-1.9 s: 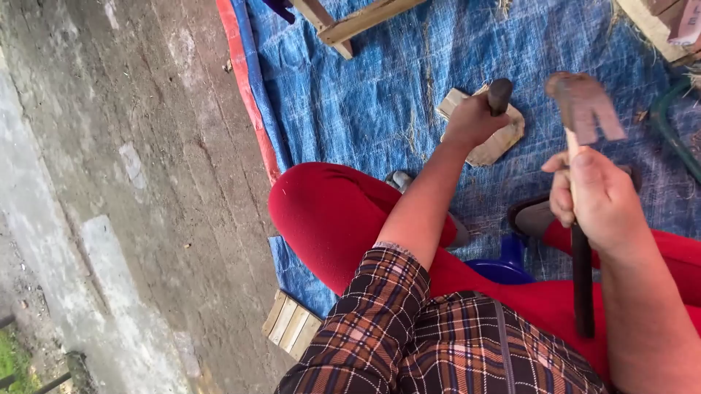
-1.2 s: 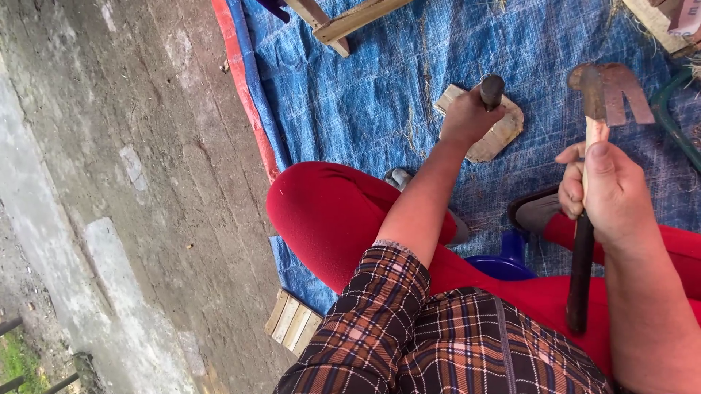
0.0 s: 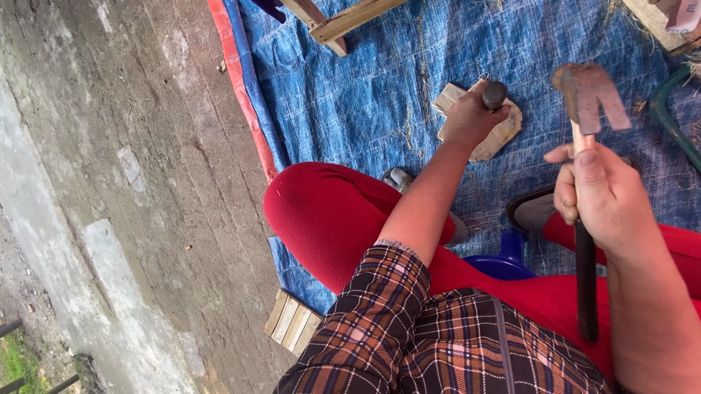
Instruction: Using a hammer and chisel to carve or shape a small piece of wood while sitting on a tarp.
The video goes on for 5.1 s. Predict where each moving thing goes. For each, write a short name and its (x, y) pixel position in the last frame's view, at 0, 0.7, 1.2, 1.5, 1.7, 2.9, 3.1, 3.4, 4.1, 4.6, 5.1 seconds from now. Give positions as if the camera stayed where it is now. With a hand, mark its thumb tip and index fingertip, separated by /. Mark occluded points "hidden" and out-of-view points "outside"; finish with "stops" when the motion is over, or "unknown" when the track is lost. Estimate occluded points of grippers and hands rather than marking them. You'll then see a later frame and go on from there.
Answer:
claw hammer with black grip: (584, 175) (546, 184) (549, 190) (544, 190) (555, 190) (573, 157) (555, 181) (597, 194) (609, 208) stops
chisel with dark handle: (492, 103) (493, 104) (494, 107) (495, 111) (496, 111) (505, 102) (503, 98) (493, 89) (481, 83) (451, 92) (497, 95)
left hand: (507, 109)/(497, 94) (505, 115)/(495, 103) (502, 120)/(494, 106) (506, 122)/(494, 109) (501, 124)/(493, 104) (509, 119)/(513, 94) (506, 116)/(507, 94) (504, 106)/(495, 103) (496, 96)/(485, 94) (465, 92)/(461, 93) (509, 110)/(502, 104)
right hand: (585, 148)/(554, 159) (535, 154)/(512, 170) (542, 158)/(517, 173) (531, 148)/(514, 167) (548, 150)/(524, 168) (569, 147)/(542, 160) (549, 135)/(527, 164) (604, 164)/(571, 184) (611, 178)/(581, 194) stops

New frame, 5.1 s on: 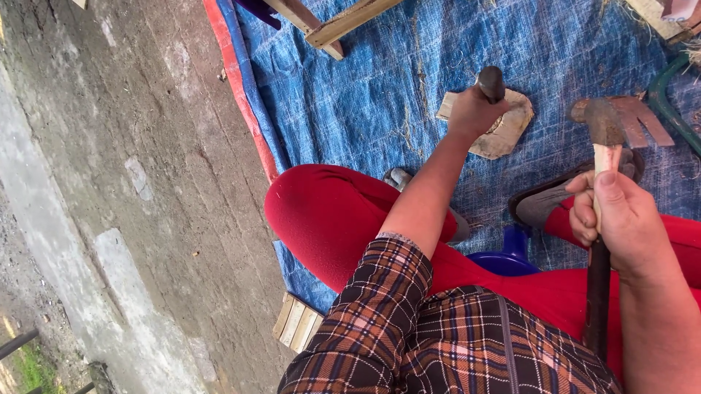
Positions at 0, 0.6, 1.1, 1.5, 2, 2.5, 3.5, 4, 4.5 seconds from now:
claw hammer with black grip: (605, 204) (601, 201) (559, 182) (617, 162) (611, 155) (617, 174) (611, 178) (608, 178) (575, 167)
chisel with dark handle: (493, 92) (510, 98) (514, 102) (512, 99) (514, 97) (514, 102) (480, 84) (474, 92) (476, 95)
left hand: (506, 106)/(498, 100) (512, 114)/(519, 88) (514, 118)/(520, 102) (512, 116)/(518, 89) (512, 116)/(519, 91) (506, 119)/(525, 97) (491, 93)/(477, 88) (494, 95)/(473, 89) (487, 100)/(482, 89)
right hand: (603, 172)/(575, 188) (607, 174)/(569, 180) (557, 136)/(527, 156) (621, 196)/(563, 170) (601, 163)/(568, 162) (639, 130)/(591, 156) (626, 134)/(585, 160) (622, 134)/(583, 159) (579, 148)/(544, 164)

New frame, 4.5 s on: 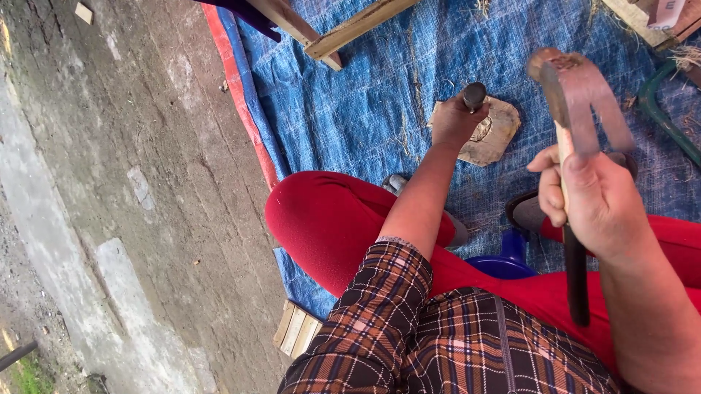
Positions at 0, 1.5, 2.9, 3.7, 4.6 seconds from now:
claw hammer with black grip: (570, 170) (682, 310) (642, 230) (566, 176) (569, 167)
chisel with dark handle: (473, 103) (479, 105) (482, 108) (490, 111) (495, 101)
left hand: (485, 108)/(479, 97) (490, 116)/(487, 105) (494, 119)/(486, 114) (494, 123)/(494, 104) (508, 113)/(502, 92)
right hand: (572, 152)/(539, 168) outside/(690, 210) (649, 189)/(602, 196) (549, 180)/(530, 157) (571, 134)/(538, 146)

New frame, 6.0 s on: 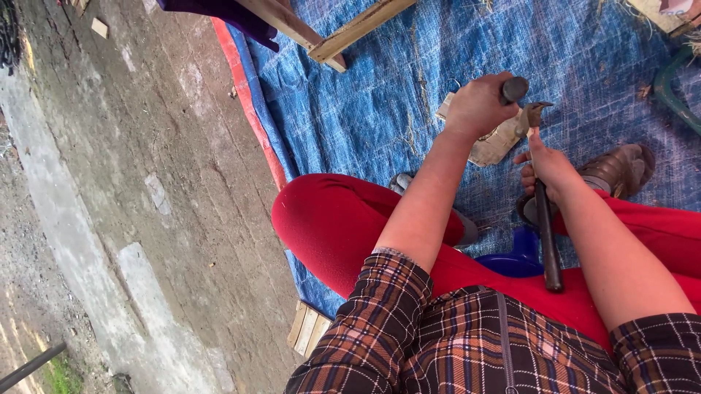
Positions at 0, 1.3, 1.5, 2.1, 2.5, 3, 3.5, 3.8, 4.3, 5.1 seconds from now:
claw hammer with black grip: (541, 186) (571, 136) (550, 165) (543, 168) (545, 188) (539, 189) (539, 190) (568, 149) (558, 169) (544, 191)
chisel with dark handle: (508, 94) (503, 91) (504, 91) (496, 91) (464, 88) (505, 91) (505, 94) (506, 93) (507, 96) (451, 89)
left hand: (511, 107)/(513, 91) (507, 103)/(507, 78) (508, 104)/(509, 85) (504, 105)/(503, 81) (477, 91)/(462, 92) (514, 102)/(511, 80) (515, 106)/(509, 85) (514, 106)/(508, 83) (512, 108)/(510, 86) (461, 93)/(452, 93)
right hand: (535, 126)/(519, 160) (574, 120)/(533, 130) (546, 120)/(522, 139) (545, 126)/(516, 150) (537, 125)/(519, 161) (531, 131)/(515, 164) (533, 130)/(516, 164) (580, 105)/(540, 124) (556, 130)/(528, 149) (537, 127)/(517, 162)

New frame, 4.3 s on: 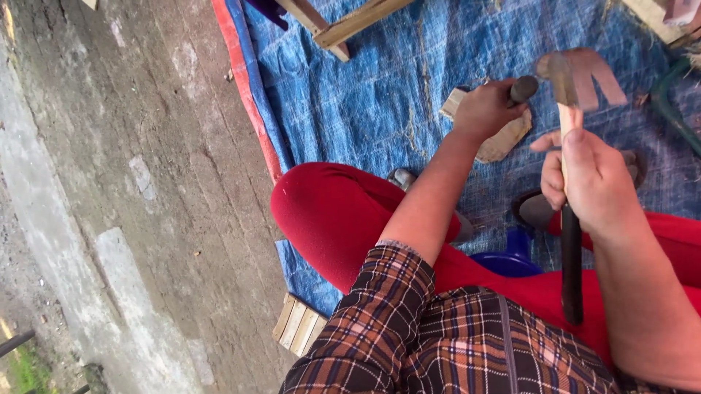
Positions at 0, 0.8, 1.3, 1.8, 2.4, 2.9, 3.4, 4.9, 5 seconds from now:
claw hammer with black grip: (571, 170) (550, 192) (544, 192) (547, 190) (546, 188) (553, 179) (542, 144) (560, 188) (551, 186)
chisel with dark handle: (517, 95) (461, 85) (481, 85) (485, 82) (483, 83) (489, 90) (488, 90) (499, 104) (493, 108)
left hand: (522, 108)/(520, 85) (471, 90)/(461, 89) (491, 89)/(483, 91) (497, 86)/(484, 83) (493, 86)/(481, 81) (500, 95)/(489, 83) (498, 101)/(492, 86) (512, 115)/(502, 89) (506, 119)/(495, 98)
right hand: (573, 129)/(541, 148) (547, 128)/(524, 163) (541, 132)/(518, 164) (555, 129)/(528, 159) (552, 131)/(527, 158) (564, 115)/(528, 144) (538, 109)/(510, 135) (558, 125)/(538, 158) (550, 126)/(530, 157)

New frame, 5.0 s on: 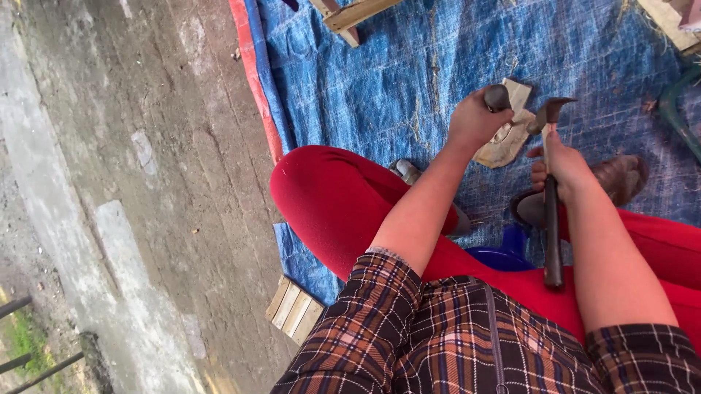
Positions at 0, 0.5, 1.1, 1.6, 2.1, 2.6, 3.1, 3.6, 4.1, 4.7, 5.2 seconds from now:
claw hammer with black grip: (550, 184) (547, 185) (548, 185) (548, 182) (549, 182) (547, 182) (632, 159) (615, 182) (605, 187) (597, 182) (584, 184)
chisel with dark handle: (496, 103) (499, 106) (504, 107) (507, 110) (509, 110) (511, 114) (520, 110) (525, 110) (528, 115) stops
left hand: (508, 114)/(499, 92) (510, 115)/(498, 95) (517, 116)/(500, 99) (522, 116)/(501, 102) (523, 116)/(500, 105) (525, 117)/(503, 105) (531, 120)/(521, 99) (533, 120)/(524, 97) (532, 125)/(525, 107) (533, 125)/(527, 106) (533, 129)/(525, 114)
right hand: (552, 123)/(531, 154) (548, 123)/(527, 155) (551, 125)/(527, 154) (550, 123)/(528, 154) (550, 123)/(529, 154) (548, 123)/(528, 155) (681, 123)/(596, 123) (628, 167)/(576, 165) (614, 173)/(567, 176) (593, 181)/(562, 179) (585, 169)/(553, 176)

